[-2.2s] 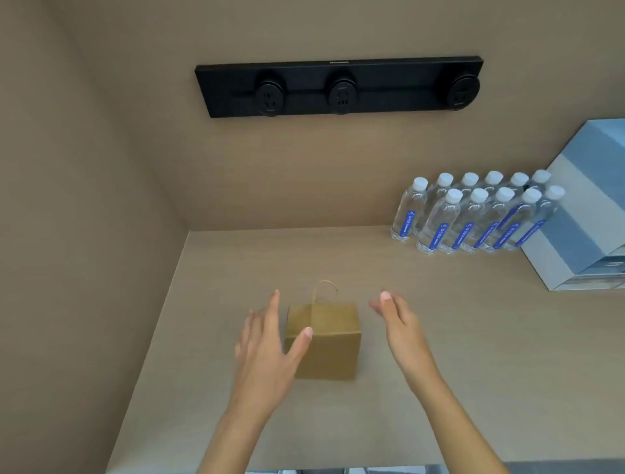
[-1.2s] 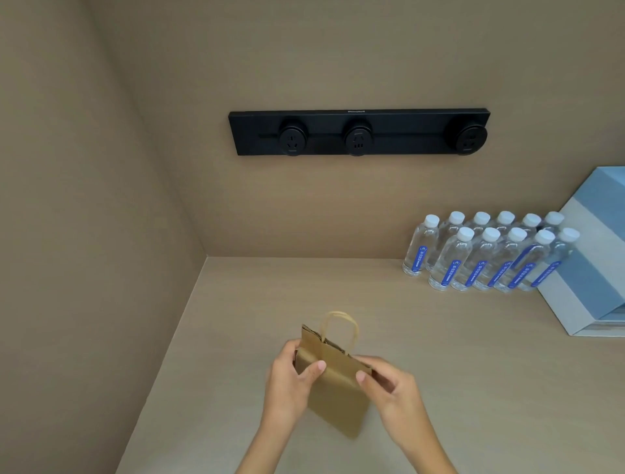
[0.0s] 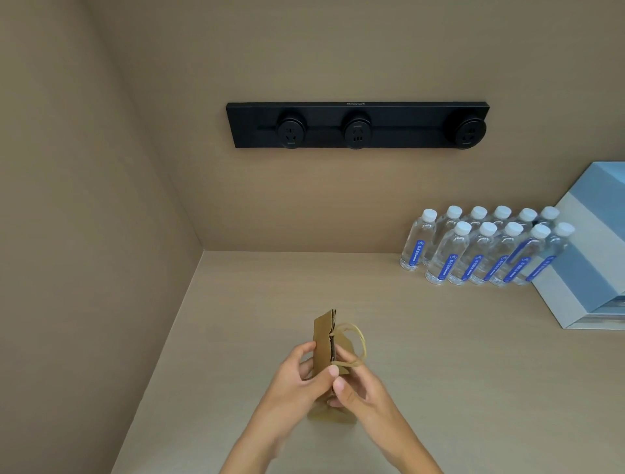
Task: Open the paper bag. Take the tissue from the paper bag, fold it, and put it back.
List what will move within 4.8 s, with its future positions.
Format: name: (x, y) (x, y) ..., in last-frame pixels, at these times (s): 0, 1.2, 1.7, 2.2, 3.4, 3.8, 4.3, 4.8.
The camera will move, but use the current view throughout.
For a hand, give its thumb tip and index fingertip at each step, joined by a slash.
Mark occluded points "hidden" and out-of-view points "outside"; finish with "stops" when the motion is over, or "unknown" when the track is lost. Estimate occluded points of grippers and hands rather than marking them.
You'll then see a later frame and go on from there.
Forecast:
brown paper bag: (331, 364) (335, 372) (333, 387) (326, 391) (311, 368) (313, 375) (335, 394) (335, 394)
white tissue: hidden (335, 383) (335, 383) (335, 383) (302, 375) (344, 335) (359, 334) (365, 342)
left hand: (335, 369)/(323, 344) (287, 345)/(293, 335) (315, 363)/(307, 370) (285, 397)/(298, 349) (288, 376)/(312, 326) (290, 342)/(298, 334) (344, 318)/(349, 316) (317, 310)/(334, 302)
right hand: (328, 377)/(330, 343) (356, 411)/(351, 352) (347, 362)/(360, 363) (354, 406)/(357, 411) (323, 365)/(325, 366) (379, 314)/(372, 323) (389, 314)/(377, 311) (395, 310)/(394, 317)

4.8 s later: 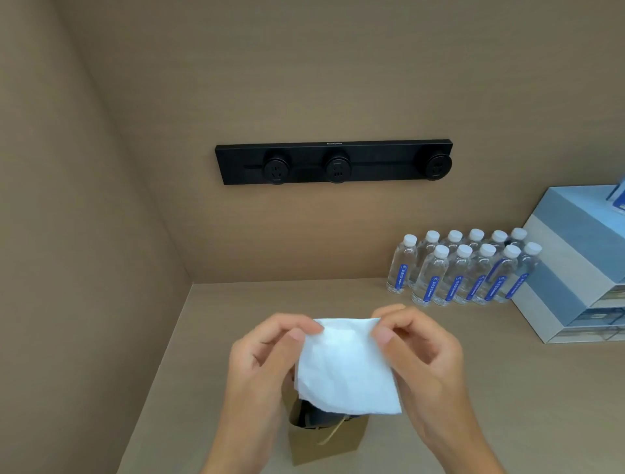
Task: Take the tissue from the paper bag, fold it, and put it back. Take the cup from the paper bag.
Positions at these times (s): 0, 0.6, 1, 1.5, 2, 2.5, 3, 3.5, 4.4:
brown paper bag: (326, 426) (326, 426) (326, 426) (306, 385) (298, 393) (291, 391) (301, 397) (303, 412) (305, 406)
white tissue: (347, 366) (331, 341) (354, 368) (310, 380) hidden hidden hidden hidden hidden
blue and white paper cup: (317, 417) (317, 417) (317, 417) (317, 417) (316, 422) (314, 426) (313, 430) (313, 433) (315, 438)
left hand: (305, 340)/(321, 331) (322, 333)/(326, 337) (296, 383)/(306, 375) (282, 420)/(289, 397) (289, 437)/(290, 380) (289, 431)/(290, 377) (295, 433)/(289, 382) (298, 442)/(294, 389) (294, 465)/(297, 385)
right hand: (377, 336)/(376, 343) (363, 321)/(334, 318) (374, 376)/(385, 377) (330, 390)/(320, 388) (302, 410)/(302, 407) (298, 436)/(303, 437) (331, 403)/(333, 410) (313, 436)/(313, 436) (350, 428)/(355, 434)

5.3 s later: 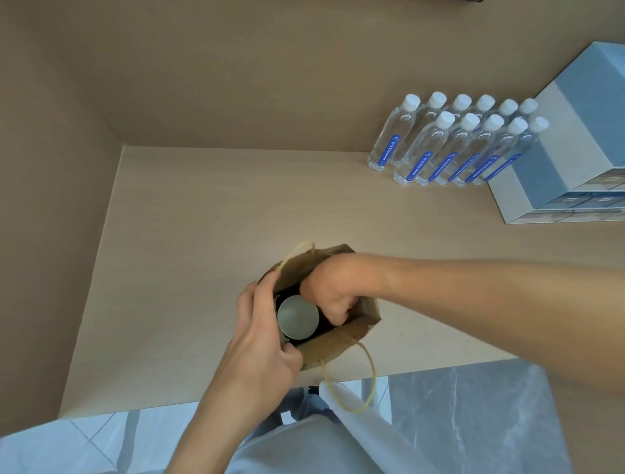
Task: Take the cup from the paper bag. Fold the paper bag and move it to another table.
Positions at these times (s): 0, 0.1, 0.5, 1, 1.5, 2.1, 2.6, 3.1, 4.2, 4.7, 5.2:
brown paper bag: (318, 310) (319, 306) (320, 304) (321, 297) (316, 290) (321, 292) (325, 291) (321, 306) (305, 301) (308, 303) (496, 372)
thin black straw: hidden hidden hidden (302, 305) (302, 304) (301, 308) (318, 303) hidden hidden hidden hidden
left hand: (287, 344)/(283, 268) (283, 339)/(282, 264) (288, 333)/(277, 259) (290, 329)/(285, 260) (291, 325)/(280, 255) (291, 318)/(286, 248) (303, 311)/(290, 243) (300, 272)/(307, 286) (291, 297)/(291, 291) (289, 292)/(300, 288) (473, 337)/(497, 346)
right hand: (340, 312)/(344, 312) (345, 295)/(348, 295) (334, 308)/(331, 313) (323, 307)/(318, 305) (319, 302)/(317, 296) (330, 307)/(323, 299) (409, 243)/(393, 239) (351, 250)/(341, 280) (329, 286)/(329, 287) (334, 293)/(329, 288) (529, 379)/(541, 372)

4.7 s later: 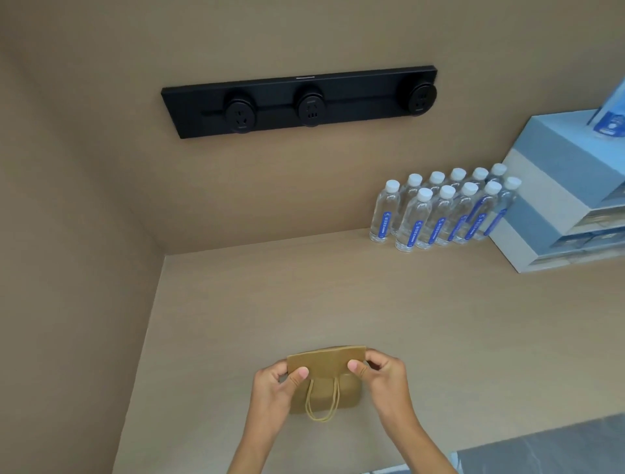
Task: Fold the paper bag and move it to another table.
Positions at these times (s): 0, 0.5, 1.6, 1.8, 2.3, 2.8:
brown paper bag: (325, 379) (522, 435) outside outside outside outside
left hand: (306, 370)/(316, 365) (489, 397)/(513, 404) outside outside outside outside
right hand: (349, 366)/(343, 361) (564, 441)/(569, 430) outside outside outside outside

